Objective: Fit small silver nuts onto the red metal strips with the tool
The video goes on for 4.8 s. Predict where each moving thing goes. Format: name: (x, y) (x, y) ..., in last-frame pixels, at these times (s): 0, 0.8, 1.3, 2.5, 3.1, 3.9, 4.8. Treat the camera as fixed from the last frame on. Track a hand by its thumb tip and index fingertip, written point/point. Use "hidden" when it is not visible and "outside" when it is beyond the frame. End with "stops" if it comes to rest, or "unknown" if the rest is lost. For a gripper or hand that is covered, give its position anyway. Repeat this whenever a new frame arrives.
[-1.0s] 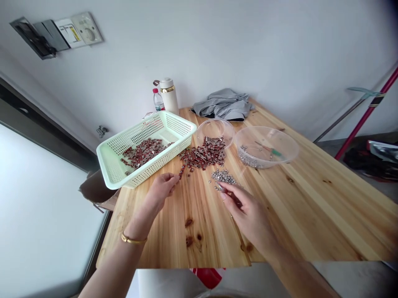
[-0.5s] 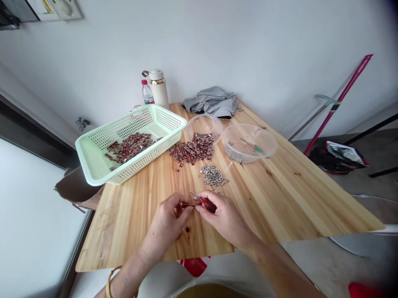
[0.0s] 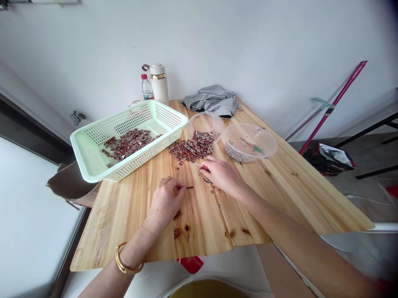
small red-handled tool: (203, 167) (194, 185) (200, 184) hidden hidden (229, 185) (190, 185)
right hand: (203, 167)/(202, 170) (193, 184)/(192, 187) (200, 188)/(192, 183) (204, 196)/(192, 185) (205, 197)/(192, 185) (221, 185)/(220, 185) (187, 185)/(186, 188)

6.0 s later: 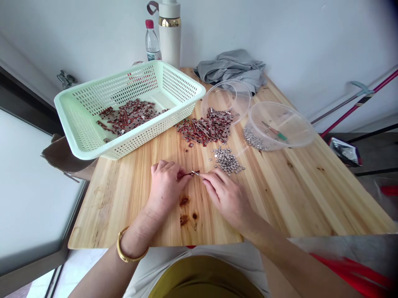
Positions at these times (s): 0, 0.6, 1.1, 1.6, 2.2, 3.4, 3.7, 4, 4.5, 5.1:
small red-handled tool: (201, 175) (200, 179) (239, 175) (232, 170) (200, 172) hidden hidden hidden (236, 167) (244, 171)
red metal strip: (190, 173) (191, 173) (190, 171) (192, 171) (188, 171) (195, 168) (197, 167) (196, 168) (138, 97) hidden
left hand: (189, 175)/(183, 177) (187, 174)/(183, 177) (183, 172)/(185, 173) (184, 172)/(184, 175) (187, 172)/(188, 175) (185, 172)/(187, 176) (185, 172)/(187, 176) (185, 172)/(187, 176) (148, 110)/(153, 104) (191, 150)/(194, 150)
right hand: (206, 181)/(198, 178) (209, 184)/(199, 179) (234, 174)/(232, 174) (230, 171)/(228, 175) (199, 171)/(196, 174) (211, 184)/(197, 175) (211, 183)/(198, 174) (210, 185)/(195, 175) (243, 172)/(230, 160) (249, 175)/(240, 169)

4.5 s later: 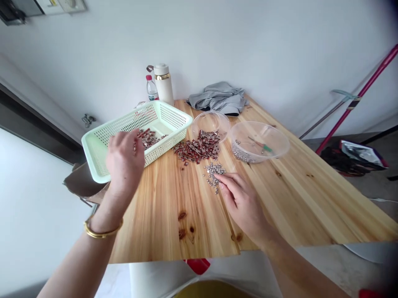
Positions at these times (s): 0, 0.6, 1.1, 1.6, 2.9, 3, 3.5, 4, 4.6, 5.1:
small red-handled tool: (219, 180) (231, 183) (223, 188) (237, 183) (203, 185) (207, 187) hidden hidden hidden hidden
red metal strip: hidden (186, 166) (196, 187) (196, 186) (192, 183) (192, 184) (197, 184) stops
left hand: (146, 145)/(150, 139) (186, 169)/(189, 168) (194, 186)/(200, 185) (193, 186)/(198, 187) (192, 186)/(193, 175) (192, 186)/(193, 176) (193, 186)/(198, 185) stops
right hand: (225, 185)/(213, 175) (235, 187)/(227, 182) (219, 187)/(218, 189) (230, 182)/(227, 183) (202, 184)/(202, 189) (203, 185)/(201, 187) (212, 194)/(203, 186) (213, 196)/(201, 187) stops

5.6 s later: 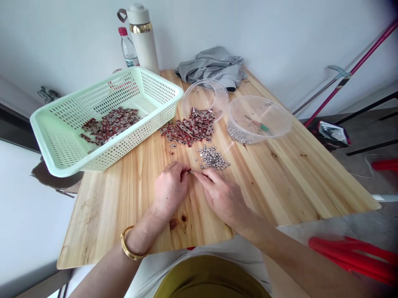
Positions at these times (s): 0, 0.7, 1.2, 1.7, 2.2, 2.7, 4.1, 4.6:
small red-handled tool: hidden hidden (234, 160) (230, 171) (226, 172) (220, 178) (199, 166) (197, 177)
red metal strip: hidden hidden hidden (188, 159) (192, 170) (194, 172) (187, 167) (185, 171)
left hand: (184, 172)/(189, 172) (179, 170)/(187, 169) (169, 143)/(174, 142) (189, 156)/(187, 160) (189, 172)/(194, 171) (190, 174)/(196, 173) (191, 172)/(192, 165) (188, 176)/(190, 165)
right hand: (206, 183)/(193, 172) (207, 179)/(194, 170) (229, 162)/(223, 162) (223, 170)/(218, 170) (221, 172)/(217, 174) (217, 180)/(217, 182) (193, 167)/(195, 171) (199, 177)/(194, 178)

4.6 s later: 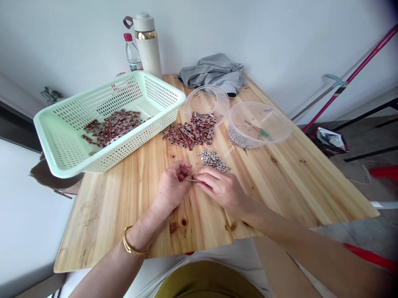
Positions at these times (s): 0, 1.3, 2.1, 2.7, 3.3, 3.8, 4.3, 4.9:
small red-handled tool: (198, 181) hidden (207, 178) (218, 184) (232, 185) (221, 183) (229, 164) (208, 173)
red metal strip: hidden hidden hidden hidden (182, 170) (184, 177) (193, 176) (192, 178)
left hand: (190, 180)/(191, 169) (188, 179)/(193, 179) (185, 174)/(190, 174) (185, 146)/(192, 146) (181, 165)/(177, 167) (183, 177)/(182, 178) (189, 176)/(190, 176) (195, 179)/(194, 180)
right hand: (200, 181)/(195, 182) (211, 189)/(199, 180) (214, 185)/(204, 175) (221, 186)/(214, 183) (225, 184)/(221, 181) (218, 182)/(217, 184) (223, 165)/(223, 167) (204, 174)/(205, 179)

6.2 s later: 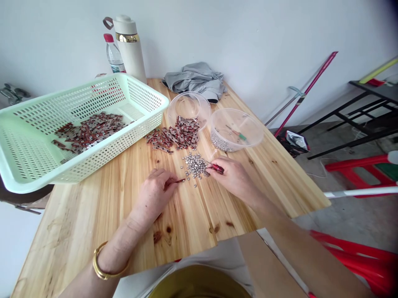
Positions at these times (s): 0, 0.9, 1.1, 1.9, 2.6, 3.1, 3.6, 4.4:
small red-handled tool: (215, 167) (184, 179) (185, 184) (220, 173) (176, 176) (176, 175) (174, 179) (178, 185)
red metal strip: (178, 181) (172, 180) (170, 182) (175, 178) (163, 177) (165, 178) (163, 178) (174, 176)
left hand: (173, 182)/(177, 183) (175, 182)/(175, 183) (175, 182)/(174, 184) (170, 178)/(172, 179) (165, 177)/(171, 178) (165, 182)/(171, 180) (165, 180)/(167, 181) (163, 179)/(166, 182)
right hand: (209, 168)/(211, 172) (182, 180)/(184, 186) (184, 182)/(183, 186) (214, 173)/(214, 177) (176, 177)/(178, 181) (174, 176)/(174, 180) (174, 179)/(173, 183) (184, 191)/(174, 181)

